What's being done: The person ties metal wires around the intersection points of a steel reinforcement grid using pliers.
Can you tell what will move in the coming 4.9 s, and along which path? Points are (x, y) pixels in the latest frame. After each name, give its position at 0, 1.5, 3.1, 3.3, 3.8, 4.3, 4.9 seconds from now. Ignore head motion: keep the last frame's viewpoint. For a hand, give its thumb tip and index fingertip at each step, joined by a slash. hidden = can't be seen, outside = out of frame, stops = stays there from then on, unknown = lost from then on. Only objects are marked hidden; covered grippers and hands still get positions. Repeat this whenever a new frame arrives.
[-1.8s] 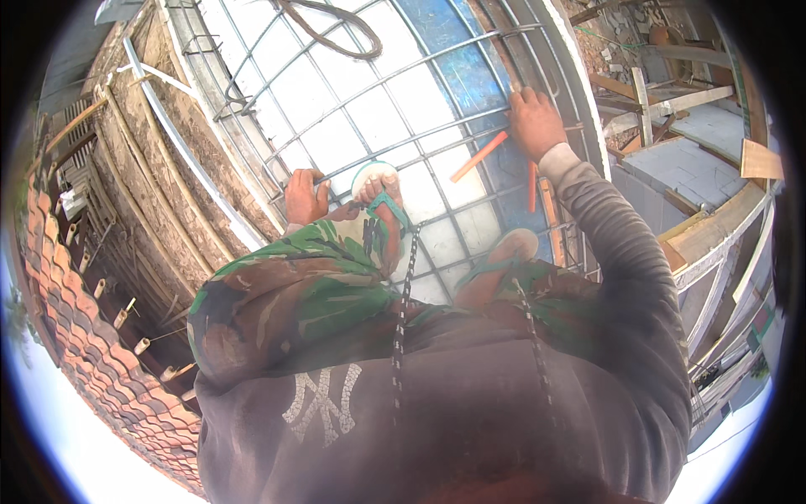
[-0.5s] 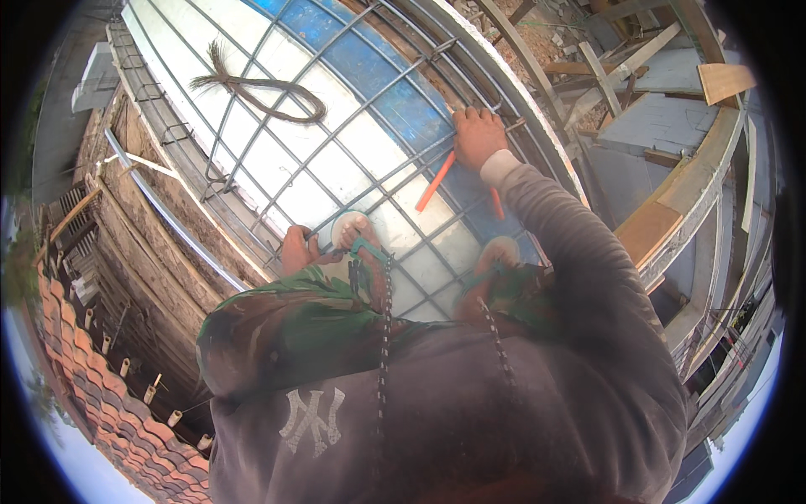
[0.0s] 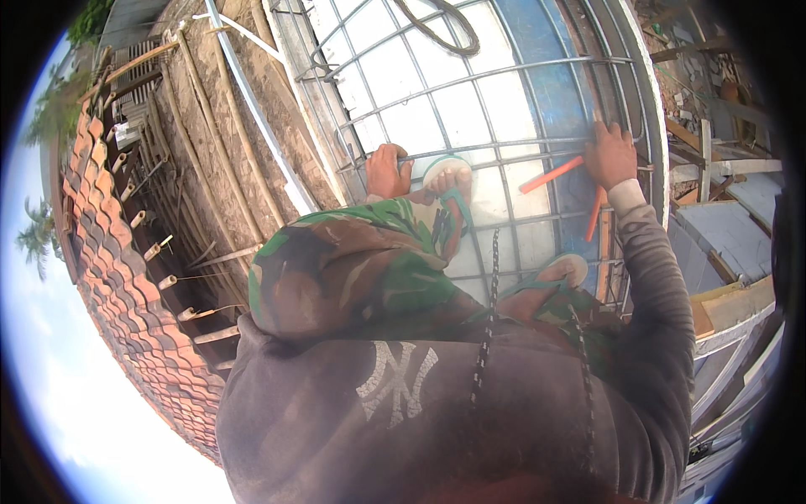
steel rebar rod with hooked ends: (491, 145) (489, 130) (476, 101) (468, 105) (461, 117) (451, 60) (458, 69)
left hand: (410, 165)/(403, 157) (405, 170)/(400, 167) (405, 124)/(401, 116) (405, 130)/(404, 121) (416, 134)/(415, 126) (394, 62)/(396, 58) (410, 77)/(407, 72)
right hand: (593, 146)/(601, 130) (577, 110)/(580, 98) (593, 93)/(597, 82) (586, 93)/(592, 82) (593, 99)/(597, 89) (578, 77)/(590, 70) (584, 83)/(590, 76)

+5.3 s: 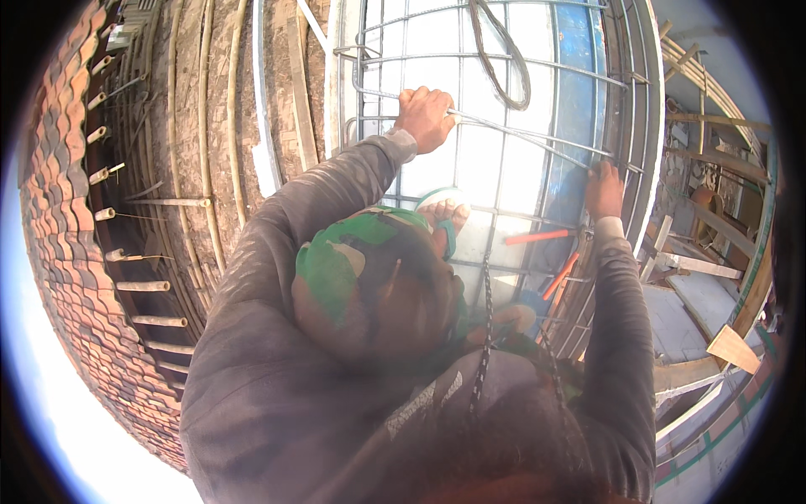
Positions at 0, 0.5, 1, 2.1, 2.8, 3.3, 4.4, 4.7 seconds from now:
steel rebar rod with hooked ends: (485, 123) (483, 120) (476, 123) (491, 129) (495, 104) (498, 96) stops
steel rebar rod with hooked ends: (496, 126) (496, 126) (496, 126) (496, 126) (492, 122) (495, 146) (493, 145) (499, 147)
left hand: (452, 117)/(451, 108) (402, 107)/(385, 84) (355, 113)/(319, 99) (356, 117)/(320, 104) (391, 100)/(389, 82) (381, 124)/(376, 115) (368, 142)/(370, 135) (368, 138)/(370, 133)
right hand: (592, 173)/(599, 166) (455, 117)/(457, 106) (456, 126)/(456, 118) (478, 128)/(480, 121) (484, 107)/(490, 102) (526, 140)/(531, 138) (591, 154)/(589, 159) (594, 155)/(592, 160)

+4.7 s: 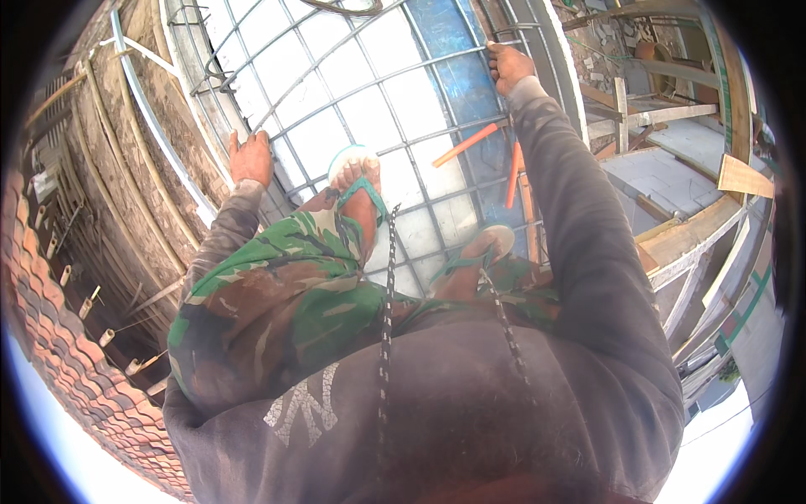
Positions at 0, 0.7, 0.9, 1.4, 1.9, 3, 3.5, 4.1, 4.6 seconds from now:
steel rebar rod with hooked ends: (353, 34) (338, 41) (339, 40) (333, 24) (338, 19) stops
left hand: (263, 146)/(263, 141) (272, 123)/(265, 113) (283, 102)/(276, 94) (274, 73)/(276, 64) (273, 65)/(274, 57) (355, 96)/(356, 86) (352, 94)/(353, 85) (349, 95)/(351, 85) (345, 94)/(345, 77)
right hand: (485, 41)/(488, 47) (487, 60)/(493, 59) (475, 77)/(478, 74) (505, 131)/(506, 130) (638, 216)/(633, 216) (622, 204)/(620, 204) stops

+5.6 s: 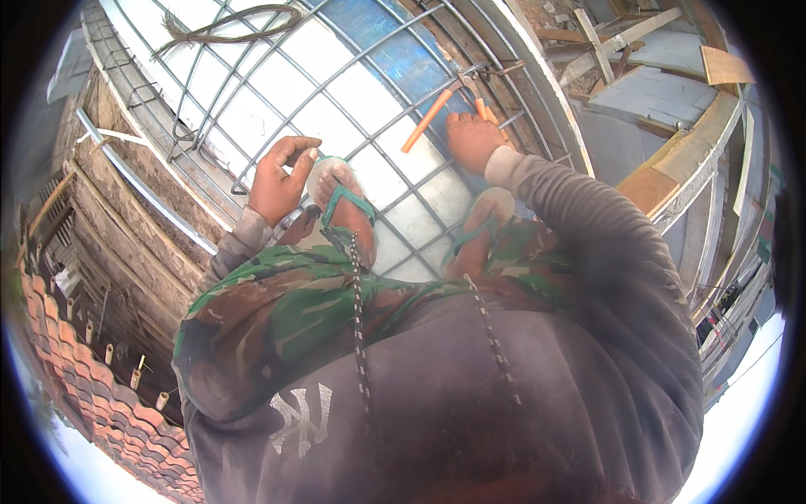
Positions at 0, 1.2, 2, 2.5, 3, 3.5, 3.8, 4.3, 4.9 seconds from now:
steel rebar rod with hooked ends: (325, 86) (325, 86) (325, 86) (353, 60) (344, 67) stops
short piece of tie wire: (315, 149) (496, 10) (428, 33) (422, 19) (416, 18) (443, 40) (414, 46) (396, 48) (398, 37)
left hand: (313, 154)/(317, 145) (474, 1)/outside (366, 23)/(366, 20) (384, 19)/(382, 16) (384, 19)/(377, 14) (381, 18)/(378, 12) (390, 12)/(389, 3) (391, 20)/(394, 7) (383, 27)/(393, 13)
right hand: (462, 136)/(462, 129) (549, 28)/(536, 16) (441, 42)/(440, 42) (434, 30)/(434, 28) (425, 26)/(422, 23) (447, 46)/(445, 40) (414, 54)/(417, 53) (394, 52)/(397, 56) (393, 43)/(391, 50)

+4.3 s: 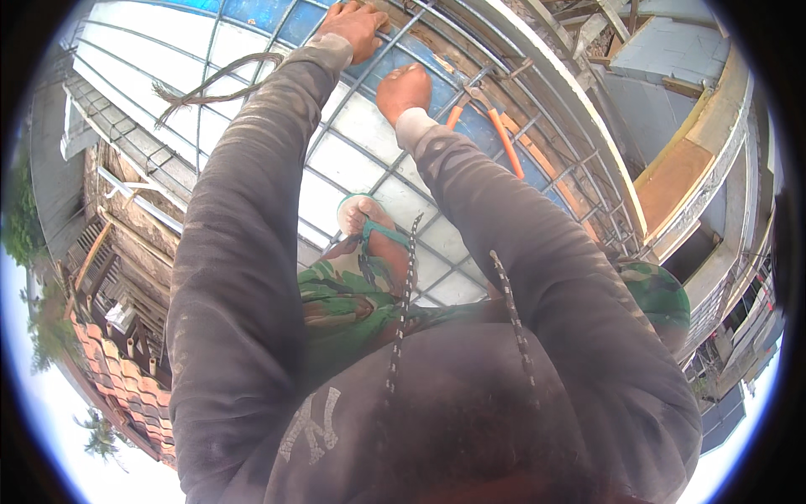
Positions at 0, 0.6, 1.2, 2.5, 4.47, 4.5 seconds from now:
short piece of tie wire: (397, 67) (396, 53) (393, 47) (400, 42) (399, 35) (398, 35)
left hand: (383, 38)/(383, 22) (378, 46)/(384, 28) (391, 31)/(390, 23) (400, 30)/(404, 25) (394, 42)/(386, 20) (394, 42)/(386, 21)
right hand: (395, 72)/(400, 75) (392, 63)/(392, 69) (395, 54)/(398, 61) (399, 58)/(404, 58) (410, 46)/(398, 27) (411, 47)/(399, 26)

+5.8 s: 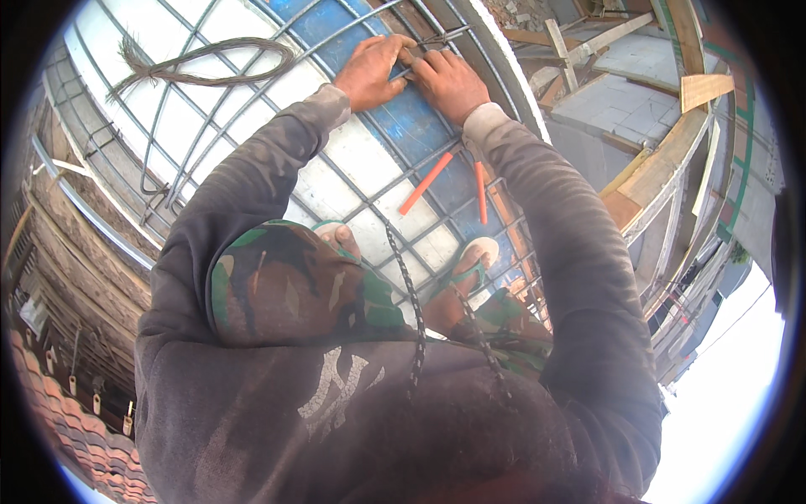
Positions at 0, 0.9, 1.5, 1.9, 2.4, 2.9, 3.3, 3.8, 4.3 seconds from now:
orange-handled pliers: (458, 168) (458, 161) (446, 171) (432, 169) (460, 147) (465, 82) stops
left hand: (403, 77)/(416, 45) (407, 73)/(413, 52) (409, 77)/(419, 55) (406, 77)/(413, 69) stops
right hand: (418, 81)/(419, 68) (474, 179)/(489, 171) (443, 187)/(461, 179) (426, 180)/(429, 175) (460, 174)/(457, 128) (473, 109)/(459, 76) (477, 109)/(457, 72) (488, 91)/(483, 61) (487, 101)/(490, 72)

